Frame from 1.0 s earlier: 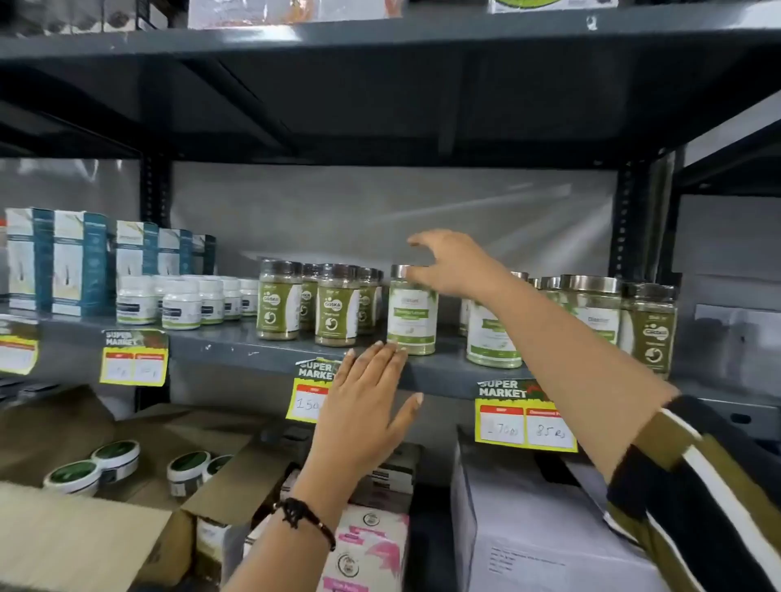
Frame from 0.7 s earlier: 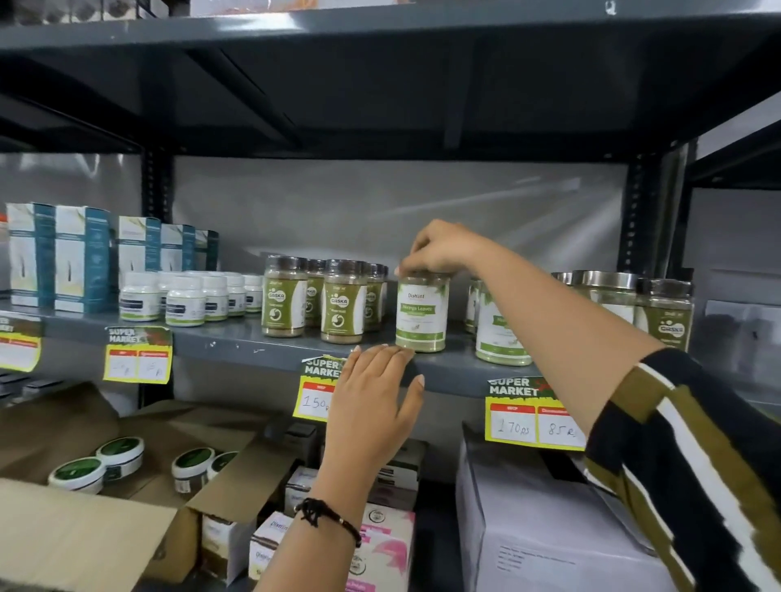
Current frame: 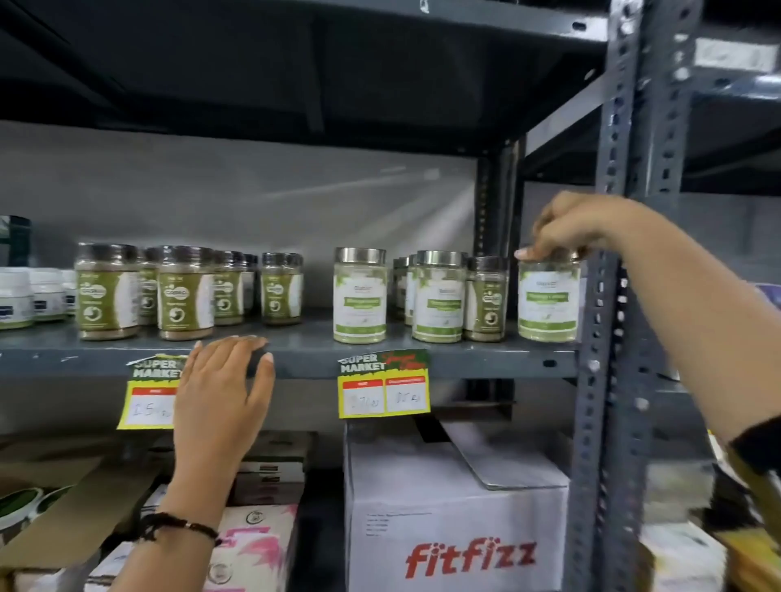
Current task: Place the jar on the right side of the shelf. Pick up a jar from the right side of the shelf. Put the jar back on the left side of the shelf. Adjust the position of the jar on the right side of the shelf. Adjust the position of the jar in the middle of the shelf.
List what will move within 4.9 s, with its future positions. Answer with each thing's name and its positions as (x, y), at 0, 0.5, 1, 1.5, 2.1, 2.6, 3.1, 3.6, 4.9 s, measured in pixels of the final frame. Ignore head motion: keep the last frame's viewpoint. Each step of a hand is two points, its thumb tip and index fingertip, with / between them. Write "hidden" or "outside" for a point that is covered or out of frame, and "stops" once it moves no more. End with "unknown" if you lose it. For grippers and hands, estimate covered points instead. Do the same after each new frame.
white-and-green label jar with silver lid: (548, 297) (527, 303) (527, 303) (527, 303) (527, 303) (512, 298) (510, 295) stops
olive-green label jar with dark lid: (486, 298) (486, 298) (467, 288) (266, 284) (265, 295) stops
right hand: (514, 262)/(534, 248) (475, 276)/(474, 242) (430, 279)/(444, 244) (224, 259)/(253, 241) (503, 257)/(535, 237) (495, 317)/(553, 273) (491, 321)/(556, 289) (453, 305)/(499, 278) (326, 297)/(380, 265)

